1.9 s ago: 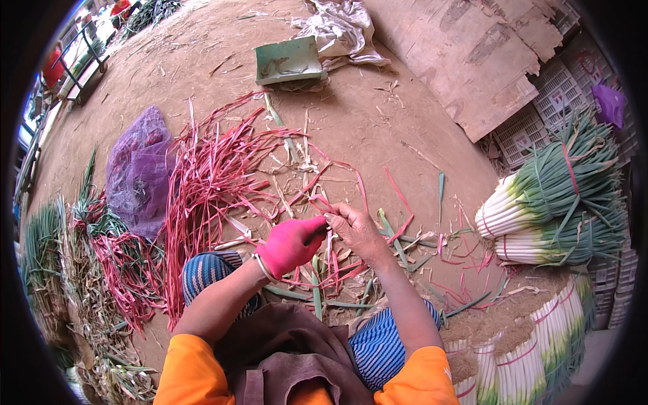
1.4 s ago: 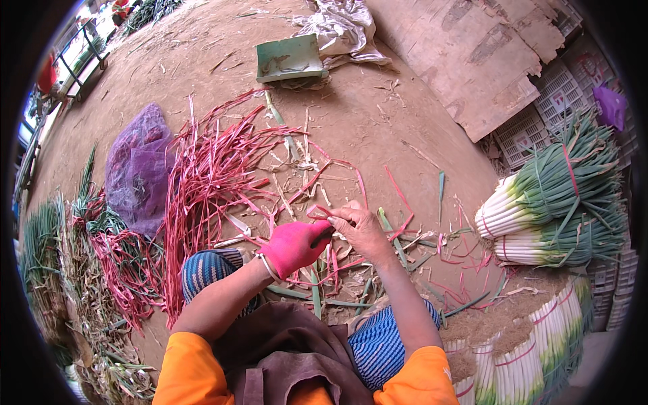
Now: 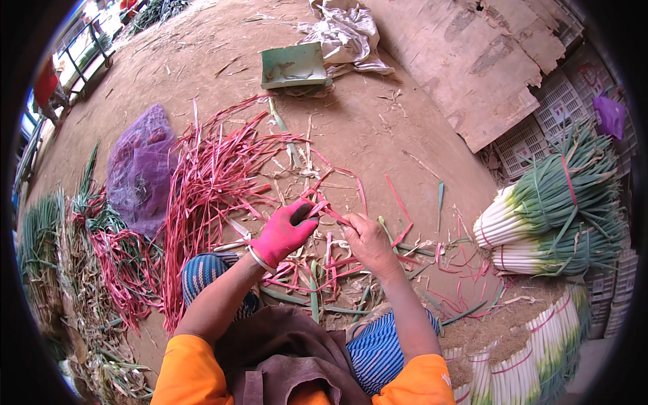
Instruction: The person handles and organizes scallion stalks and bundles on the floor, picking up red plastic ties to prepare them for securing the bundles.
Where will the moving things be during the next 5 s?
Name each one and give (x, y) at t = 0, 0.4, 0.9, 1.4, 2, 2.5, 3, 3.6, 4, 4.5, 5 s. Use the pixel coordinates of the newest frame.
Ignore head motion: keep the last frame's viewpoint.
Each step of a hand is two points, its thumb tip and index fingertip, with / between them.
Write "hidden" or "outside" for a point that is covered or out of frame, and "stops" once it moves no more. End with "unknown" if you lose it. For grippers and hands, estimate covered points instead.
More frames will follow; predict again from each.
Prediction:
long red plastic tie: (332, 213) (335, 214) (343, 217) (351, 212) (350, 211) (347, 219) (342, 219) (338, 231) (342, 242) (341, 255) (329, 234)
left hand: (315, 222)/(318, 212) (312, 218)/(318, 211) (324, 224)/(332, 223) (315, 213)/(312, 220) (328, 227)/(335, 210) (329, 233)/(326, 241) (325, 231)/(322, 237) (325, 234)/(326, 238) (329, 242)/(330, 245) (332, 247)/(339, 248) (326, 225)/(336, 234)
right hand: (346, 229)/(344, 221) (359, 228)/(355, 216) (366, 219)/(364, 212) (382, 215)/(378, 203) (351, 214)/(344, 210) (351, 217)/(350, 206) (348, 228)/(350, 224) (341, 232)/(334, 222) (343, 237)/(337, 228) (340, 247)/(342, 239) (342, 242)/(344, 239)

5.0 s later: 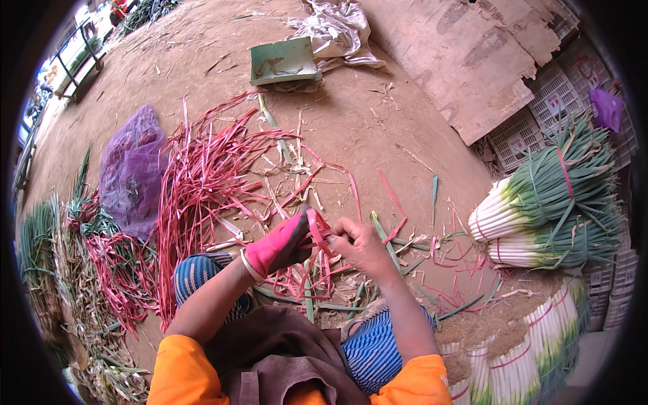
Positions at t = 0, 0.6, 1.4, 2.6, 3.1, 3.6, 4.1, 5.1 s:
long red plastic tie: (319, 233) (332, 227) (364, 214) (343, 225) (294, 245) (228, 264) (202, 256) hidden
left hand: (315, 224)/(326, 232) (317, 247)/(331, 234) (319, 236)/(327, 234) (244, 219)/(243, 211) (182, 257)/(180, 252) (178, 293)/(178, 295) (177, 333)/(171, 333) (241, 217)/(249, 204)
right hand: (332, 241)/(334, 237) (354, 218)/(353, 221) (406, 194)/(395, 194) (485, 214)/(475, 227) (448, 200)/(441, 215) (388, 161)/(385, 173) (292, 183)/(296, 181) (424, 276)/(423, 274)

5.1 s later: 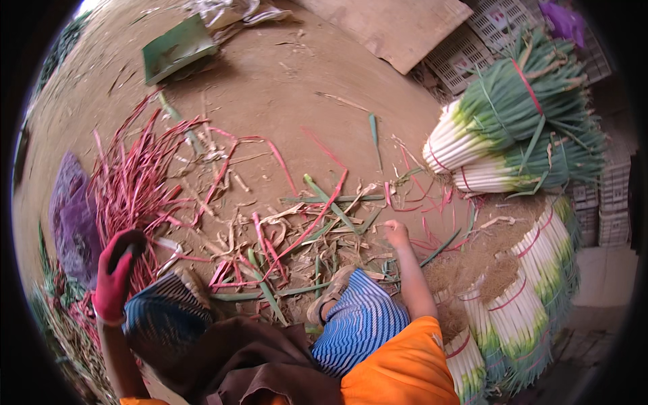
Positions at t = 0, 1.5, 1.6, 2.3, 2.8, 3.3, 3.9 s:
small bunch of red plastic ties: hidden (316, 225) (315, 227) (328, 227) (284, 248) (293, 231) (296, 244)
thin red plastic tie: hidden (414, 233) (414, 233) (414, 233) (416, 237) (395, 227) (334, 206)
left hand: (134, 255)/(139, 236) (323, 211)/(327, 219) (313, 199)/(317, 210) (326, 208)/(332, 217) (277, 208)/(280, 220) (298, 218)/(300, 230) (303, 234)/(306, 238)
right hand: (385, 227)/(383, 225) (317, 241)/(315, 239) (320, 244)/(318, 244) (332, 242)/(329, 240) (385, 240)/(389, 234) (366, 206)/(367, 208) (359, 210)/(359, 208)

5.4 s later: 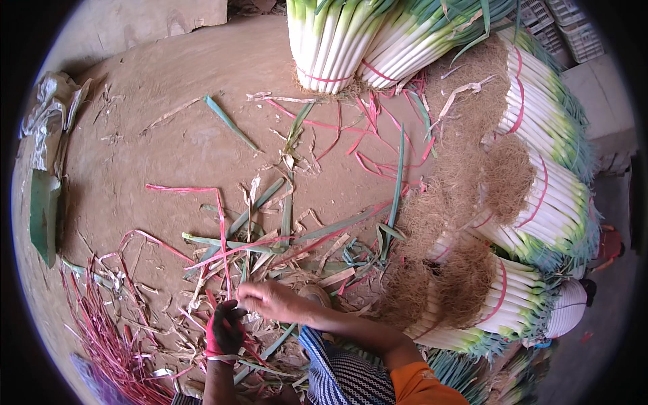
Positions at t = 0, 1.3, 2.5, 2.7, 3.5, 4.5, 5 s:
small bunch of red plastic ties: (223, 317) (185, 328) (128, 394) outside outside (236, 256) (258, 255)
left hand: (227, 310)/(234, 304) (132, 323)/(150, 329) (111, 397)/(117, 378) (116, 404)/(124, 383) outside (244, 260)/(248, 268) (267, 259)/(267, 256)
right hand: (243, 302)/(246, 299) (256, 300)/(256, 300) (168, 355)/(161, 355) (137, 390)/(128, 391) outside/(137, 403) (338, 182)/(346, 179) (369, 146)/(390, 143)

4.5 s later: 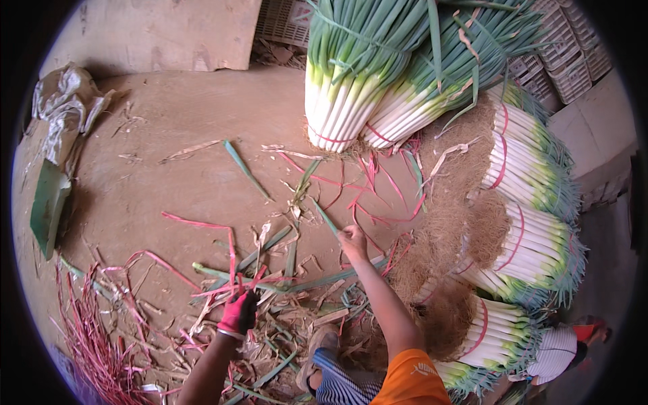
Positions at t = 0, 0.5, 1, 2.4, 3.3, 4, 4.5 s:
small bunch of red plastic ties: (243, 289) (259, 291) (261, 289) (260, 298) (238, 320) outside outside
folded red plastic tie: (371, 172) (371, 172) (367, 175) (222, 191) (190, 195) stops
curved red plastic tie: (400, 220) (400, 220) (400, 220) (381, 215) (192, 262) hidden hidden
left hand: (250, 293)/(253, 301) (266, 295)/(266, 293) (268, 293)/(267, 292) (266, 303)/(266, 305) (238, 323)/(254, 324) outside outside
right hand: (336, 231)/(343, 230) (364, 200)/(383, 198) (356, 202)/(359, 206) (337, 205)/(342, 201) (241, 260)/(243, 258) outside outside/(164, 404)

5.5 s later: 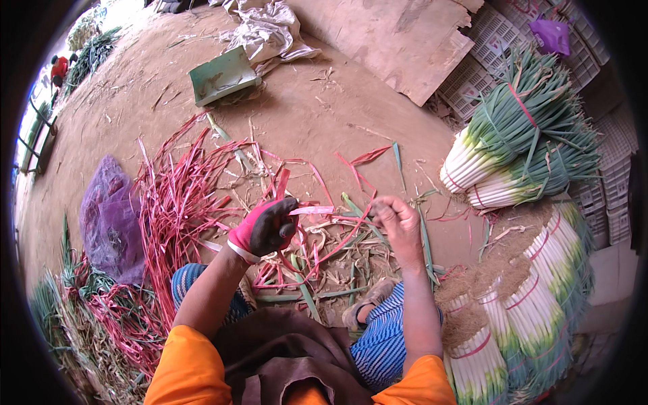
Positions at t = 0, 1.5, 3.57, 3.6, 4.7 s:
small bunch of red plastic ties: (304, 211) (305, 215) (259, 220) (258, 221) (326, 247)
left hand: (294, 221)/(290, 224) (277, 179)/(270, 196) (185, 156)/(180, 170) (183, 155)/(178, 169) (318, 228)/(325, 244)
right hand: (375, 207)/(369, 207) (334, 242)/(335, 260) (335, 268)/(334, 283) (335, 269)/(335, 284) (330, 232)/(331, 223)

